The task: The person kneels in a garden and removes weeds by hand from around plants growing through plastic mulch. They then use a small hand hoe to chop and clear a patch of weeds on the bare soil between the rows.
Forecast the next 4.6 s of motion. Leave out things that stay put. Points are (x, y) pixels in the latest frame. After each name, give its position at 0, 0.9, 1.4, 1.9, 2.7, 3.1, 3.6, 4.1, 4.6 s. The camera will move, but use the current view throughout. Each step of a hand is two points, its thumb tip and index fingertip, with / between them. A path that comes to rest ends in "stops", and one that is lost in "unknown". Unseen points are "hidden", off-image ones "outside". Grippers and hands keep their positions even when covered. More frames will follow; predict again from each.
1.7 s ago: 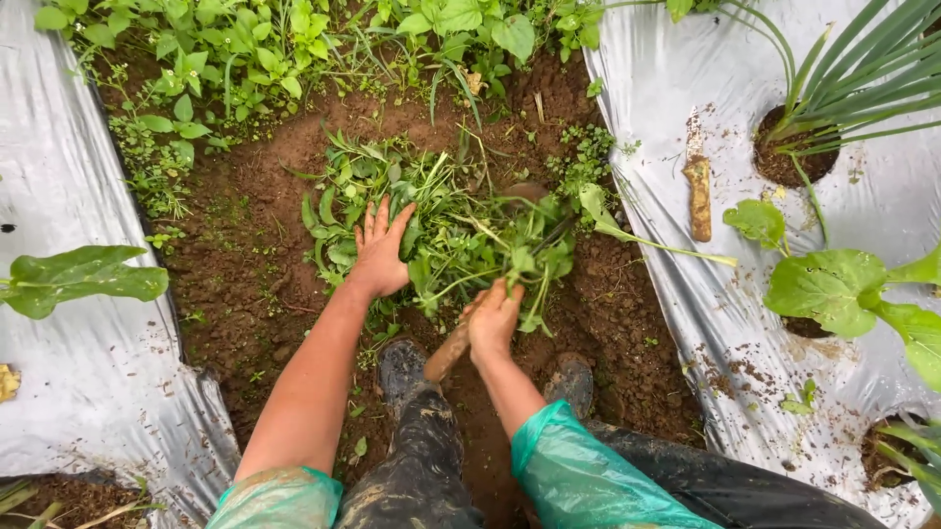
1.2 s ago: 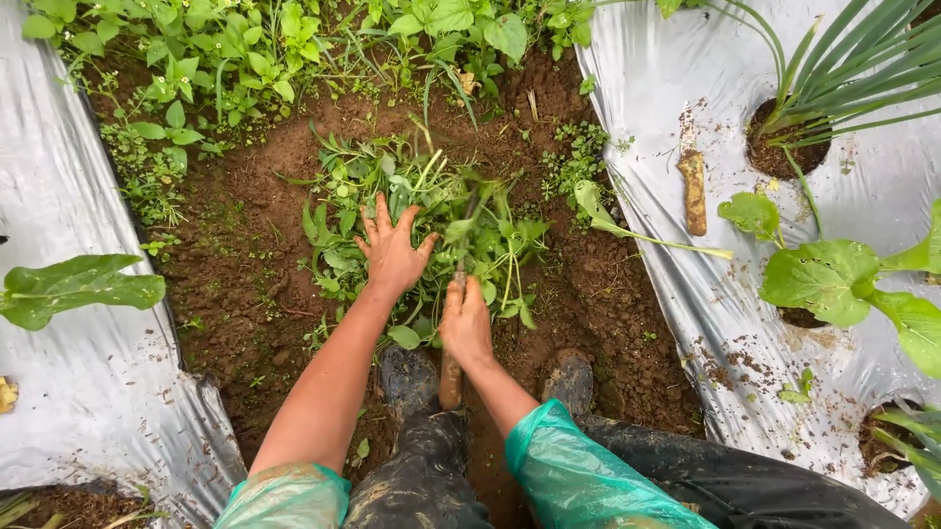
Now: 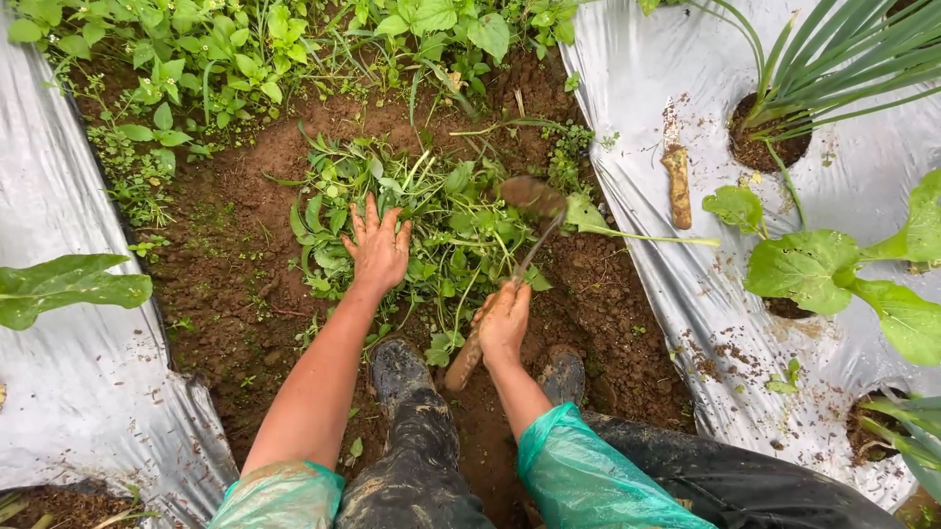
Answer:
small hand hoe with wooden handle: (518, 279) (465, 257) (545, 203) (573, 322) (489, 277) (499, 278) (493, 347) (459, 274) (489, 265)
pile of pulled green weeds: (412, 223) (371, 224) (380, 249) (377, 248) (362, 212) (349, 205) (349, 221) (350, 187) (349, 186)
left hand: (408, 221)/(401, 212) (376, 243)/(365, 212) (428, 212)/(399, 172) (466, 287)/(447, 247) (407, 290)/(411, 286) (393, 278)/(398, 274) (351, 293)/(363, 289) (389, 237)/(391, 225) (508, 193)/(499, 177)
right hand: (512, 286)/(499, 287) (465, 261)/(453, 264) (550, 212)/(542, 231) (590, 335)/(591, 356) (491, 282)/(494, 294) (508, 291)/(507, 306) (503, 365)/(502, 353) (463, 286)/(471, 291) (553, 197)/(548, 194)

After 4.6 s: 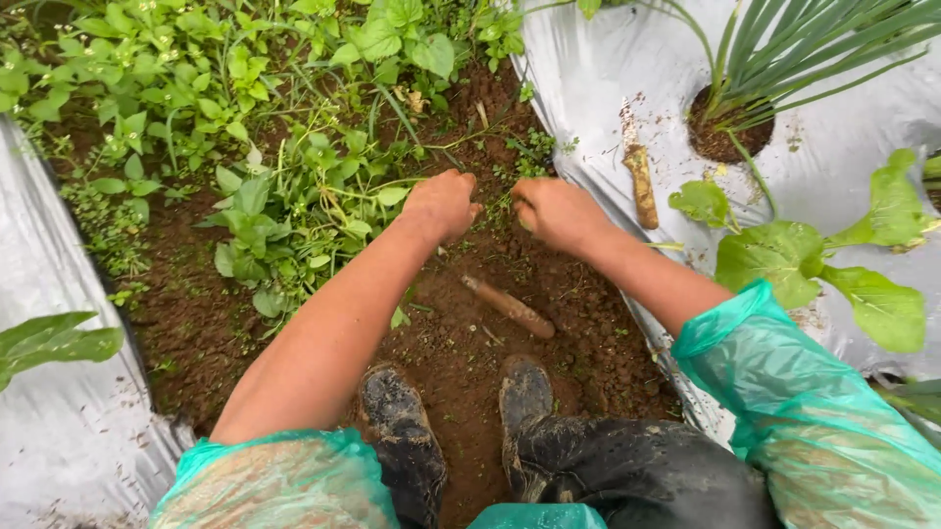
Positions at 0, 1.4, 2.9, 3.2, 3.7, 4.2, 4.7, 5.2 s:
left hand: (478, 208)/(469, 192) (531, 171)/(526, 150) (496, 144)/(490, 124) (532, 146)/(522, 130) (527, 153)/(524, 148) (506, 149)/(497, 132) (517, 162)/(525, 156) (531, 177)/(528, 156)
right hand: (519, 209)/(516, 205) (558, 142)/(563, 127) (568, 132)/(567, 134) (568, 131)/(565, 132) (568, 133)/(565, 134) (568, 135)/(562, 136) (564, 137)/(564, 135) (563, 142)/(564, 138)

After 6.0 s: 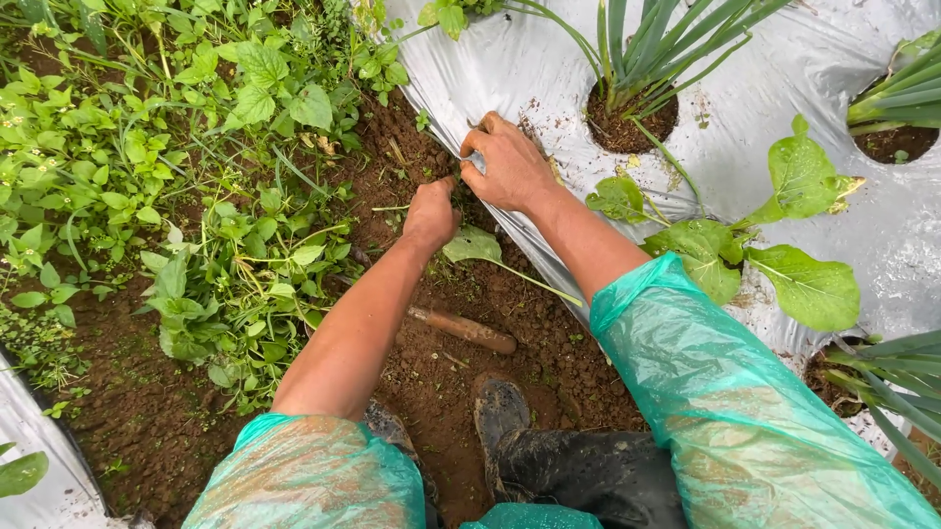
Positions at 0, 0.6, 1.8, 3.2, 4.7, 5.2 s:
loose green leaf with long pale stalk: (496, 262) (496, 262) (493, 266) (508, 279) (291, 226) (258, 220)
left hand: (455, 213)/(453, 187) (431, 210)/(427, 198) (458, 196)/(439, 212) (475, 268)/(497, 255) (344, 239)/(341, 219) (319, 241)/(312, 221)
right hand: (464, 164)/(467, 158) (461, 166)/(467, 159) (459, 166)/(465, 158) (460, 168)/(463, 155) (446, 218)/(452, 208) (434, 185)/(430, 183)

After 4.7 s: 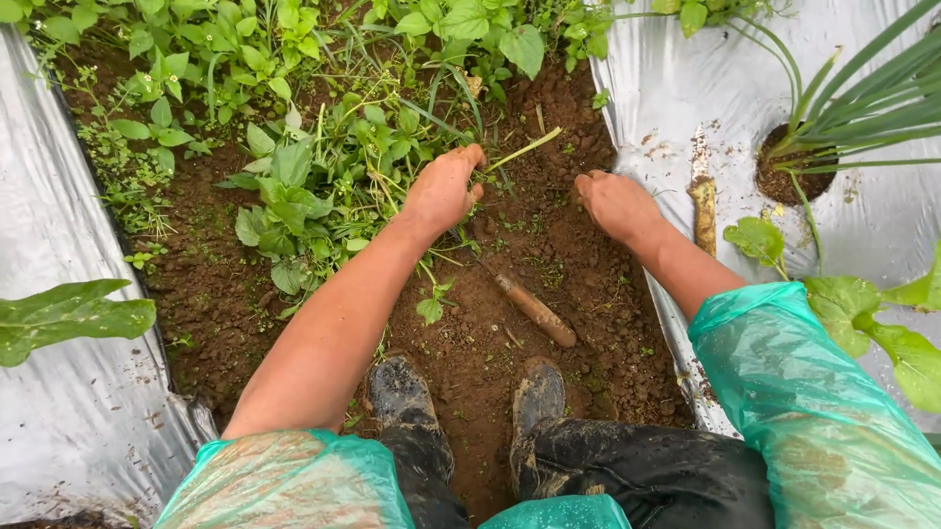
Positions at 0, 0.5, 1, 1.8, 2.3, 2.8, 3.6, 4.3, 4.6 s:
loose green leaf with long pale stalk: (500, 162) (471, 147) (467, 142) (465, 142) (459, 143) (462, 145) (466, 147) (478, 152) (502, 166)
left hand: (477, 190)/(480, 169) (451, 183)/(451, 160) (453, 178)/(447, 157) (444, 183)/(443, 162) (437, 184)/(436, 162) (441, 185)/(439, 164) (444, 188)/(443, 167) (455, 190)/(457, 170) (472, 192)/(474, 171)
right hand: (582, 204)/(585, 197) (575, 168)/(566, 165) (584, 107)/(580, 109) (547, 124)/(543, 129) (526, 158)/(528, 160) (506, 191)/(500, 185) (518, 217)/(511, 218) (518, 234)/(514, 221) (522, 223)/(517, 218)

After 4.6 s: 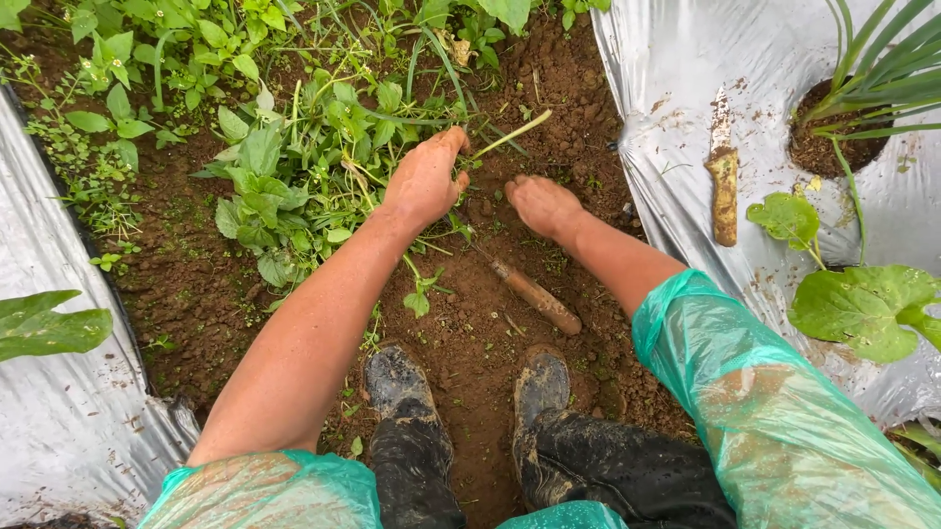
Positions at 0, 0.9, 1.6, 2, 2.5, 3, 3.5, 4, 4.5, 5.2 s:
small hand hoe with wooden handle: (498, 266) (498, 266) (498, 266) (498, 266) (498, 266) (498, 266) (498, 266) (498, 266) (494, 260) (482, 192)
pile of pulled green weeds: (309, 173) (309, 173) (309, 173) (309, 173) (309, 173) (309, 173) (309, 173) (321, 178) (339, 173) (334, 187)
loose green leaf with long pale stalk: (494, 144) (489, 139) (491, 138) (492, 139) (489, 138) (480, 132) (355, 105) (380, 166) (374, 164) hidden
left hand: (462, 175)/(464, 151) (460, 175)/(461, 150) (461, 174)/(464, 149) (464, 176)/(465, 152) (460, 175)/(461, 149) (450, 174)/(449, 149) (355, 170)/(344, 149) (361, 188)/(365, 160) (349, 231)/(327, 187) (345, 235)/(337, 236)
right hand: (524, 203)/(519, 198) (541, 192)/(538, 189) (573, 155)/(578, 168) (578, 173)/(585, 178) (552, 175)/(552, 176) (551, 168)/(553, 165) (390, 155)/(385, 148) (364, 190)/(367, 124) (484, 283)/(499, 253) (501, 220)/(483, 192)

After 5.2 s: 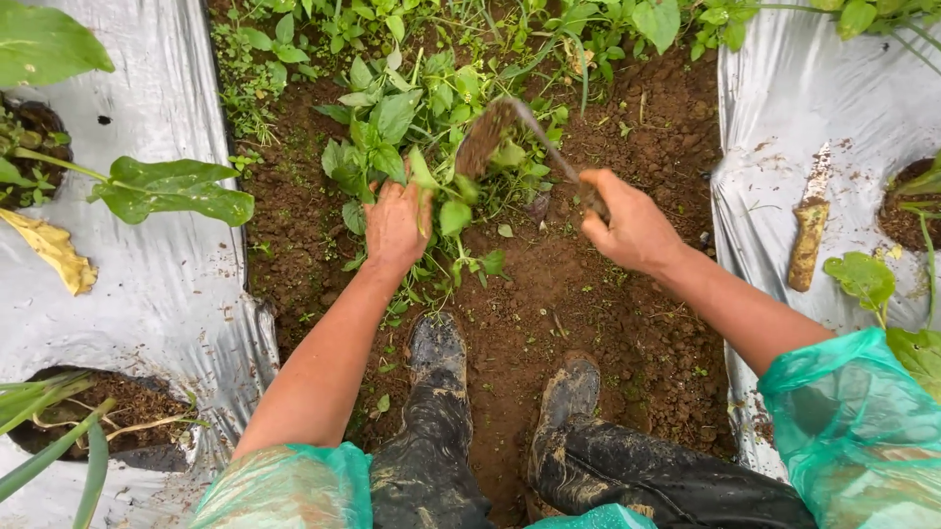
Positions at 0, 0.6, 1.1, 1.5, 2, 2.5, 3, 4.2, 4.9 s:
small hand hoe with wooden handle: (579, 185) (480, 59) (487, 168) (510, 186) (502, 173) (497, 188) (564, 143) (495, 245) (430, 252)
pile of pulled green weeds: (429, 154) (414, 153) (432, 162) (440, 179) (441, 174) (446, 176) (447, 182) (450, 186) (418, 176)
left hand: (429, 199)/(419, 200) (405, 238)/(432, 178) (408, 229)/(433, 184) (420, 206)/(448, 179) (412, 200)/(425, 141) (420, 186)/(435, 146) (412, 205)/(430, 161) (477, 168)/(410, 171) (415, 155)/(356, 196)
right hand: (590, 215)/(578, 186) (474, 66)/(474, 17) (486, 182)/(480, 151) (512, 209)/(510, 167) (515, 209)/(502, 165) (508, 223)/(496, 176) (555, 178)/(569, 135) (489, 253)/(507, 231) (420, 265)/(437, 236)

